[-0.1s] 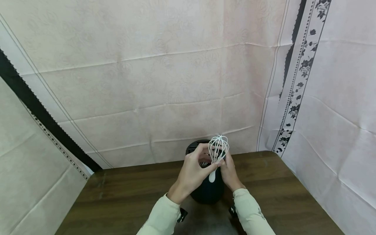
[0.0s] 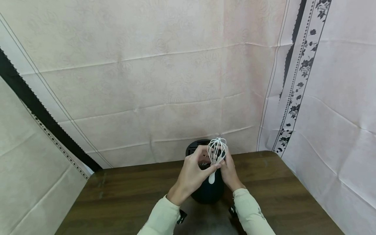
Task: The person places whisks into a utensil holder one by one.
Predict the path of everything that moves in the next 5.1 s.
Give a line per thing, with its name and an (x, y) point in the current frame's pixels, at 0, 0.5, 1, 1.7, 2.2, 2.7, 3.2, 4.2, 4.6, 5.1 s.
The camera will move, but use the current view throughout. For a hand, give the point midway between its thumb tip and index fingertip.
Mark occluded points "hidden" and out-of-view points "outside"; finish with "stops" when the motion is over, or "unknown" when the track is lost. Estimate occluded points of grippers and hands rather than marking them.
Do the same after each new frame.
white whisk: (215, 159) (212, 168) (214, 173) (204, 177) (204, 176) (205, 168) (203, 144) (211, 142) (211, 145) (211, 147)
left hand: (215, 158) (213, 167) (214, 171) (203, 170) (205, 171) (204, 162) (201, 140) (207, 140) (211, 141) (211, 144)

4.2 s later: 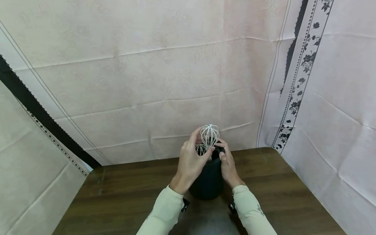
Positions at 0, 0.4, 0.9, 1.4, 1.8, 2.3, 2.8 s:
white whisk: (210, 140) (210, 142) (211, 144) (211, 143) (212, 149) stops
left hand: (207, 137) (210, 139) (210, 142) (212, 139) (214, 147) (203, 142) (188, 148)

